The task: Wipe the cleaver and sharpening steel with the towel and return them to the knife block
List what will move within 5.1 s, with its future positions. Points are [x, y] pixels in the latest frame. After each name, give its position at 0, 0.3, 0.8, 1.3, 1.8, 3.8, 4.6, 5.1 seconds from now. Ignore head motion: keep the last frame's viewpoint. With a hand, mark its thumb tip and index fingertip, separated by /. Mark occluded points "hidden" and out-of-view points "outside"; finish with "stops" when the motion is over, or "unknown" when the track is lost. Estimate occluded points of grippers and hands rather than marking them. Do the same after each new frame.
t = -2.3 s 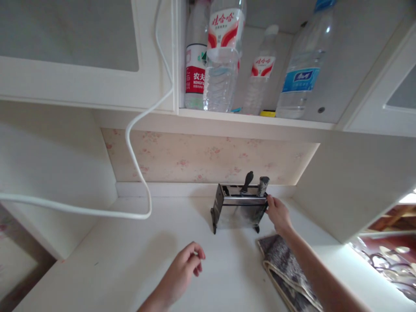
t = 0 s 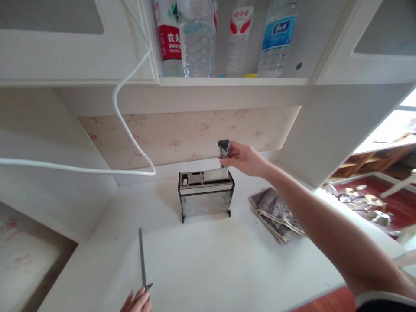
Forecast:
metal knife block with black frame: [206, 194] [206, 194] [206, 194] [206, 194] [206, 194] [192, 183] [171, 177] [161, 174]
cleaver with worn black handle: [220, 170] [224, 148] [175, 222] [147, 259] [148, 262] [156, 260] stops
black-handled sharpening steel: hidden hidden [130, 281] [116, 285] [119, 281] stops
gray-brown patterned towel: [276, 213] [276, 213] [276, 213] [276, 213] [276, 213] [276, 213] [276, 213] [284, 211]
right hand: [221, 162]/[222, 154] [235, 133]/[237, 116] [194, 233]/[190, 220] [155, 292]/[142, 302] [143, 311]/[149, 310] unknown

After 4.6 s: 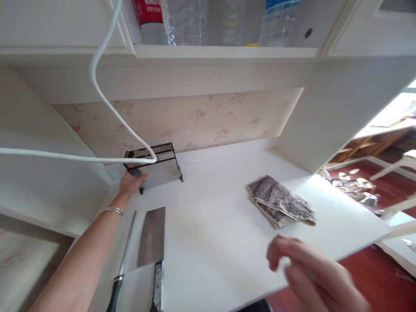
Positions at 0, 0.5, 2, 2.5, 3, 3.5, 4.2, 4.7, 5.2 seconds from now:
metal knife block with black frame: [165, 169] [154, 166] stops
cleaver with worn black handle: [153, 249] [153, 249] [144, 238] [136, 240] stops
black-handled sharpening steel: [121, 270] [121, 270] [121, 270] [121, 270] [118, 255] [115, 258] stops
gray-brown patterned towel: [279, 202] [281, 198] [191, 242] [193, 236] [191, 236] [192, 224] [190, 231] [188, 229] [188, 227]
right hand: [259, 248]/[252, 233] [258, 207]/[262, 196] [181, 239]/[180, 223] [184, 231]/[183, 217] [184, 233]/[184, 218] [199, 241]/[191, 230] [199, 211]/[193, 210] [216, 206]/[208, 201] [168, 271]/[153, 265]

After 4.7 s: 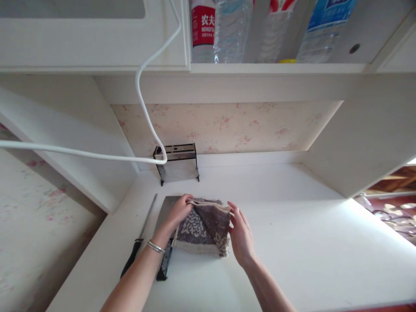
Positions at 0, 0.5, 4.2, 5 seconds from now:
metal knife block with black frame: [177, 163] [177, 163] [219, 160] [219, 160]
cleaver with worn black handle: [163, 220] [163, 220] [163, 220] [174, 229]
gray-brown patterned towel: [203, 227] [204, 225] [201, 235] [216, 231]
left hand: [192, 202]/[194, 198] [182, 199]/[185, 198] unknown
right hand: [235, 209]/[226, 204] [185, 259]/[174, 250] [232, 169]/[236, 162] [226, 226]/[223, 219]

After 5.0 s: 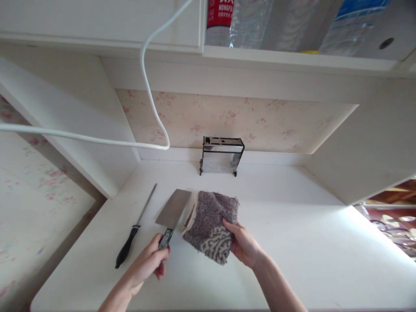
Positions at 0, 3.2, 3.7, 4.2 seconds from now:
cleaver with worn black handle: [172, 218] [210, 208] [223, 235] [236, 249]
gray-brown patterned towel: [212, 224] [226, 224] [248, 217] [282, 203]
left hand: [168, 253]/[169, 249] [207, 252]/[219, 268] [202, 243]/[211, 277] [209, 255]/[205, 290]
right hand: [224, 220]/[220, 214] [217, 241]/[222, 242] [239, 226]/[243, 218] [285, 200]/[280, 198]

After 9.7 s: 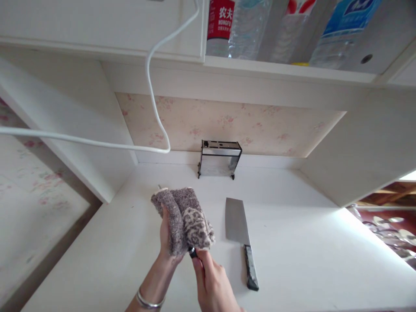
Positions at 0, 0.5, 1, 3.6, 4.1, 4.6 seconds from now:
cleaver with worn black handle: [239, 232] [239, 232] [239, 232] [239, 232] [239, 232] [241, 224]
black-handled sharpening steel: [191, 250] [209, 248] [223, 246] [214, 237] stops
gray-brown patterned towel: [184, 218] [177, 203] [160, 213] [307, 241] stops
left hand: [169, 205]/[186, 197] [161, 191]/[175, 186] [134, 207]/[148, 195] [200, 228]/[200, 229] [205, 228]/[204, 231] [204, 227]/[203, 229]

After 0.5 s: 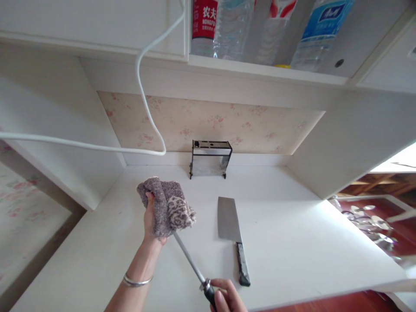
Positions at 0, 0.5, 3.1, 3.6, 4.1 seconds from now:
black-handled sharpening steel: [200, 249] [215, 246] [207, 238] stops
gray-brown patterned towel: [167, 206] [148, 218] [293, 235] stops
left hand: [150, 194]/[165, 188] [121, 213]/[136, 199] [192, 230]/[192, 230] [197, 229]/[196, 232] [196, 228]/[195, 230]

